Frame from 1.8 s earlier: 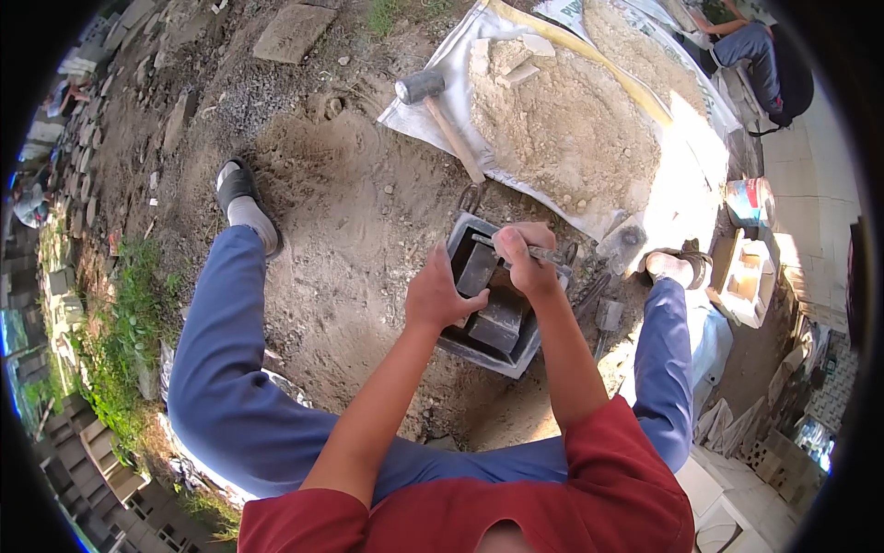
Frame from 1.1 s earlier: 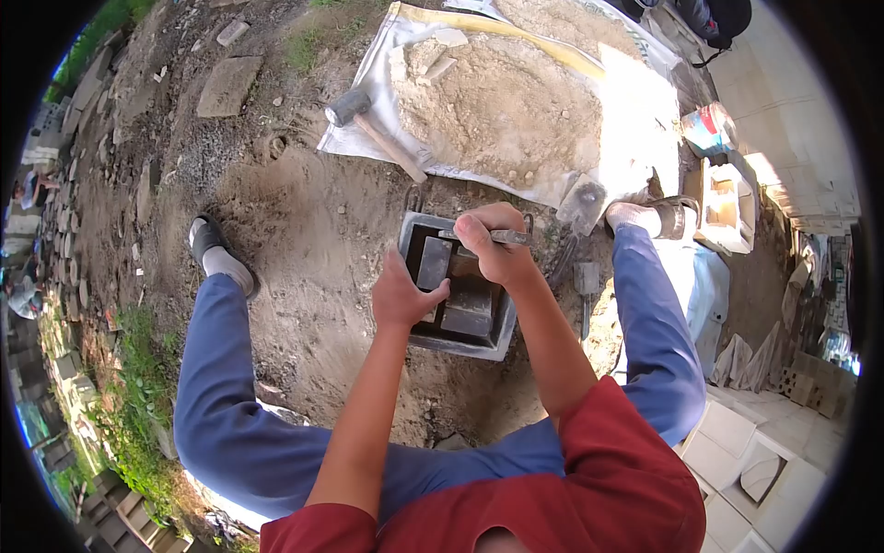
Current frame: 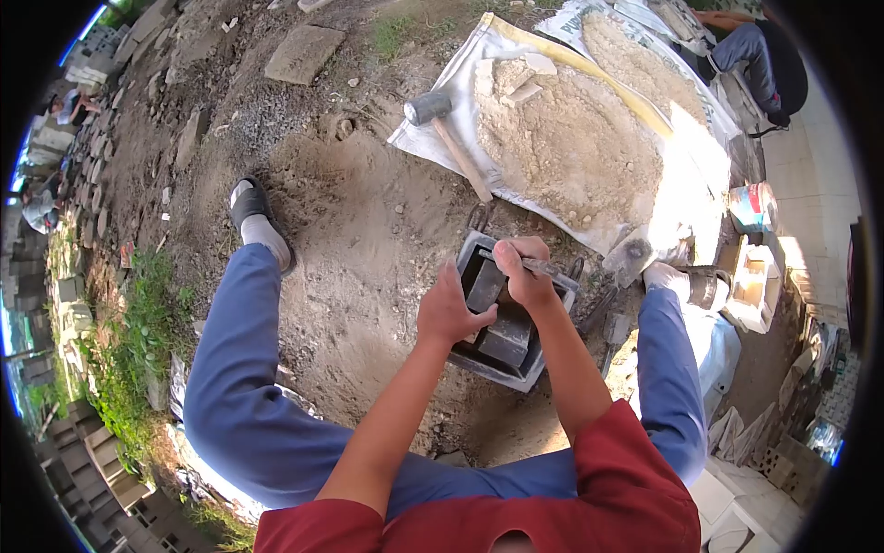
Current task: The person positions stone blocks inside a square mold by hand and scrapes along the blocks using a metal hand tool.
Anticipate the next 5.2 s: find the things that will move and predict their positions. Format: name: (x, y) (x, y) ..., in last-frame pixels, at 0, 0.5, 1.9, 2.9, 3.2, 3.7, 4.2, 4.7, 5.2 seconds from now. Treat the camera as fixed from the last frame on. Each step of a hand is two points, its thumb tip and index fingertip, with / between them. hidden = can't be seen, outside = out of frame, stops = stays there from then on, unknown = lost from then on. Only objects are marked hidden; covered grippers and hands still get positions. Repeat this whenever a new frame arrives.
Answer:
metal hand scraper tool: (517, 261) (569, 268) (521, 259) (542, 274) (558, 276) (587, 265) (603, 276) (605, 273) (579, 282)
left hand: (493, 309)/(452, 259) (496, 306)/(456, 258) (492, 307)/(452, 258) (496, 310)/(495, 260) (501, 252)/(482, 218) (489, 233)/(474, 224) unknown
right hand: (502, 242)/(512, 263) (538, 249)/(545, 274) (499, 237)/(511, 261) (524, 254)/(519, 266) (540, 254)/(536, 271) (630, 272)/(609, 294) (632, 281)/(610, 300) (656, 291)/(623, 311) (609, 295)/(585, 298)

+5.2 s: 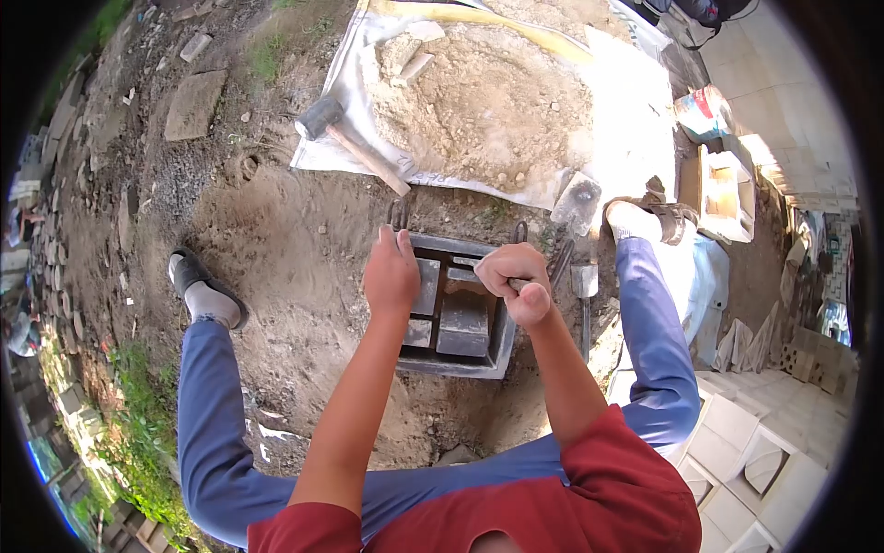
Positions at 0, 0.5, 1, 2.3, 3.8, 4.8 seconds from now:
metal hand scraper tool: (497, 274) (515, 325) (482, 362) (462, 276) (452, 329) (450, 377)
left hand: (405, 233)/(395, 237) (419, 261)/(381, 237) (413, 300)/(381, 277) (421, 301)/(392, 282) (418, 299)/(381, 279) (401, 294)/(376, 281)
right hand: (529, 286)/(515, 284) (579, 357)/(528, 310) (515, 319)/(488, 311) (415, 267)/(439, 287) (418, 310)/(435, 340) (425, 352)/(440, 378)

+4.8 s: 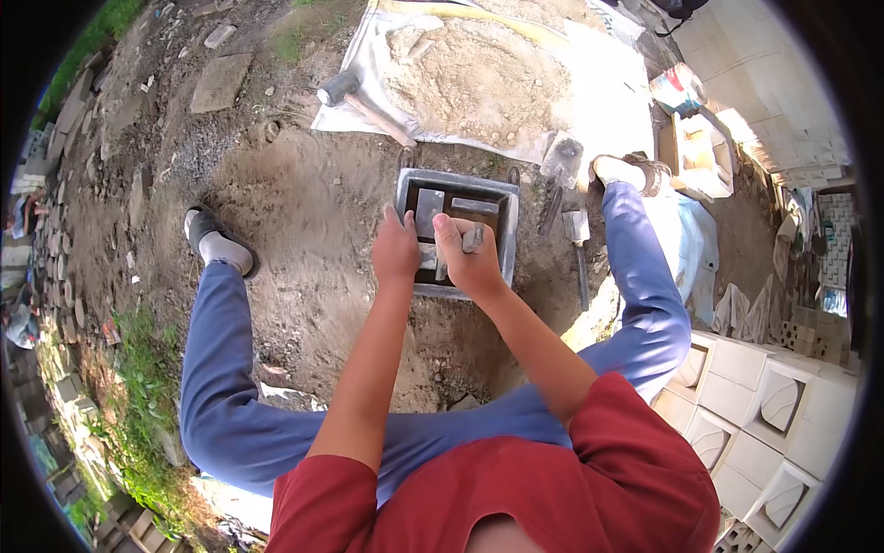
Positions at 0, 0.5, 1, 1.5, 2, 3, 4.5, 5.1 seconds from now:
metal hand scraper tool: (460, 247) (451, 250) (451, 226) (465, 194) (472, 170) (521, 211) (487, 210) (496, 212)
right hand: (438, 218)/(450, 254) (428, 228)/(443, 257) (434, 202)/(442, 233) (452, 162)/(454, 193) (453, 138)/(453, 169) (501, 200)/(513, 221) (521, 206)/(503, 218) (526, 206)/(505, 218)

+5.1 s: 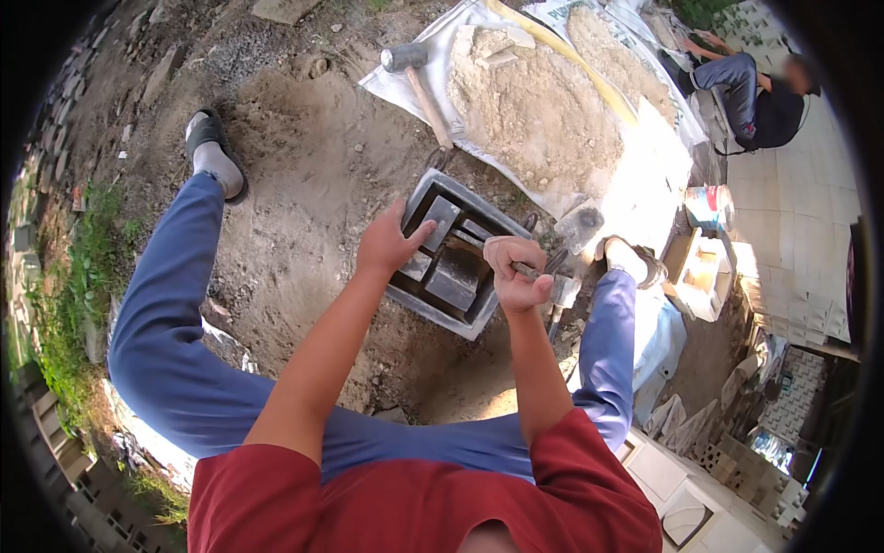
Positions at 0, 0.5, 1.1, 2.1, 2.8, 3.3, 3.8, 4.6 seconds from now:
metal hand scraper tool: (515, 265) (507, 262) (519, 265) (509, 270) (517, 263) (514, 264) (558, 355) (461, 486)
left hand: (432, 225)/(405, 205) (433, 226)/(406, 209) (433, 225)/(405, 210) (438, 221)/(408, 210) (436, 226)/(407, 214) (436, 225)/(407, 210) (411, 271)/(407, 233) (401, 297)/(408, 266)
right hand: (552, 278)/(518, 272) (546, 283)/(517, 277) (565, 284)/(528, 276) (540, 289)/(514, 280) (557, 271)/(526, 276) (554, 282)/(518, 273) (641, 374)/(573, 353) (572, 539)/(509, 478)

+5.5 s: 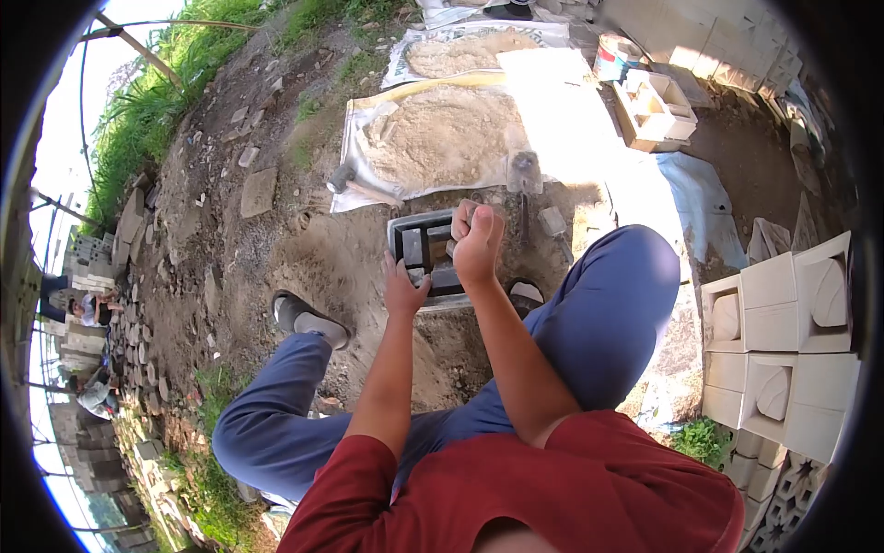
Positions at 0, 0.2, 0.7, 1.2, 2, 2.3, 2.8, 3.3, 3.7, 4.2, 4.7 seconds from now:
metal hand scraper tool: (467, 239) (451, 241) (412, 224) (372, 209) (347, 223) (352, 231) (360, 241) (359, 245) (363, 243) (369, 242) (375, 241)
left hand: (428, 279)/(403, 259) (427, 277)/(402, 262) (423, 277)/(397, 260) (392, 262)/(377, 259) (379, 276)/(390, 282) stops
right hand: (483, 201)/(472, 234) (468, 209)/(459, 240) (444, 192)/(439, 225) (380, 167)/(394, 206) (348, 188)/(372, 219) (350, 203)/(377, 229) (357, 213)/(383, 237) (356, 226)/(383, 241) (354, 225)/(377, 240) (358, 229)/(379, 242) (363, 233)/(384, 245)

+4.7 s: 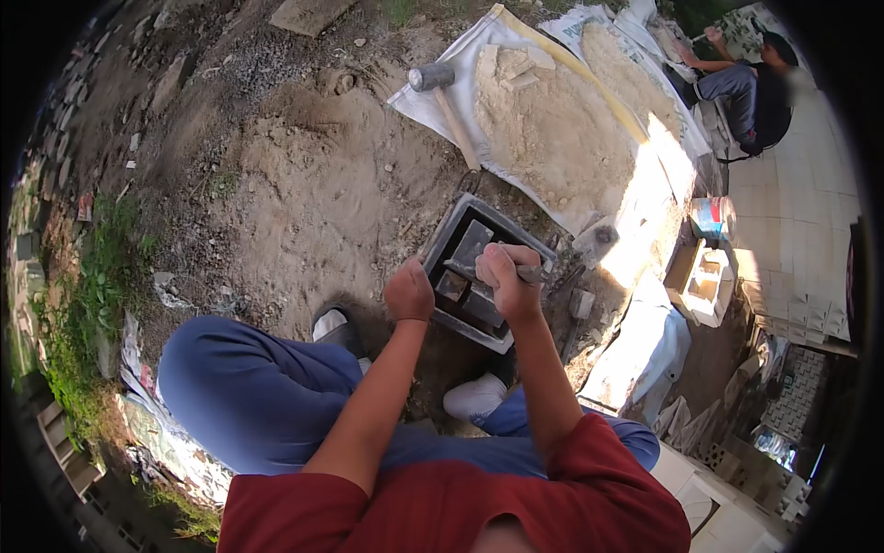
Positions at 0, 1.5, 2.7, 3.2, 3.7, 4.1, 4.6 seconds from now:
metal hand scraper tool: (495, 272) (498, 268) (567, 308) (540, 287) (535, 292) (522, 291) (532, 296)
left hand: (416, 263)/(424, 262) (419, 265)/(424, 264) (462, 247)/(437, 226) (464, 246)/(441, 227) stops
right hand: (491, 253)/(498, 284) (472, 247)/(481, 275) (574, 267)/(556, 307) (538, 254)/(520, 289) (574, 280)/(534, 300) (553, 275)/(520, 296) (558, 285)/(531, 305)

